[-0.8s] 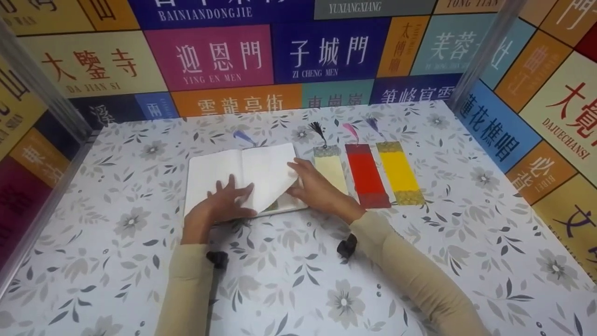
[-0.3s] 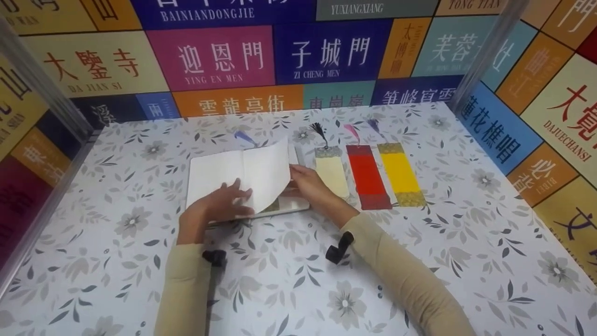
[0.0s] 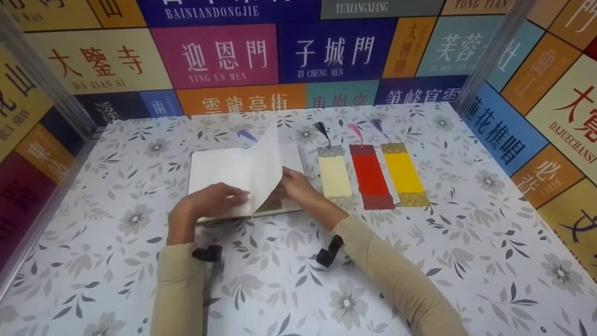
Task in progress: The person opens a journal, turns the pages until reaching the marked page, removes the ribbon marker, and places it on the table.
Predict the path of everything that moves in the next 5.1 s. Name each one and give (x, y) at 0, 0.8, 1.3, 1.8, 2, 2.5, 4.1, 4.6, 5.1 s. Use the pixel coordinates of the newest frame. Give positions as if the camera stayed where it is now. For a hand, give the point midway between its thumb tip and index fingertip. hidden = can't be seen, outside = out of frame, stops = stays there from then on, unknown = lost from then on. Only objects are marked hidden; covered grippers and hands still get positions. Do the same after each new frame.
yellow bookmark with light blue tassel: hidden (263, 173) (263, 173) (263, 173) (262, 177) (261, 175) (344, 125) (403, 112) (427, 133)
left hand: (252, 192) (229, 158) (229, 184) (244, 192) stops
right hand: (275, 165) (253, 197) (259, 203) (263, 189) (271, 177) (268, 180) (365, 120) (424, 109) (449, 133)

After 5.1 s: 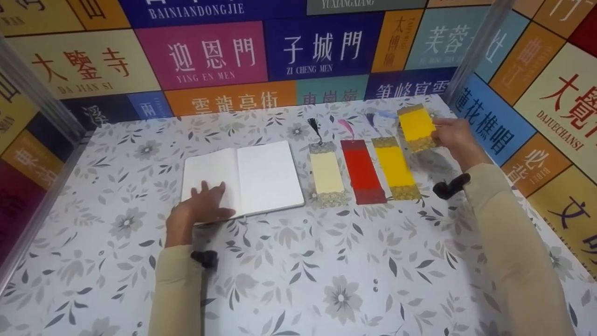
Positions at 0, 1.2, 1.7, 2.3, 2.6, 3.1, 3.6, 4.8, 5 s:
green-covered journal: (241, 181) (241, 181) (241, 181) (241, 181) (240, 181) (240, 181) (240, 179) (265, 172) (269, 170)
yellow bookmark with light blue tassel: (417, 126) (424, 162) stops
left hand: (235, 192) (235, 191) (234, 192) (234, 190) (223, 188) (191, 185) (186, 174) (247, 139) (258, 149)
right hand: (438, 125) (441, 168) (394, 154) (321, 165) (308, 176) (304, 185) (304, 186) (312, 162) (312, 162)

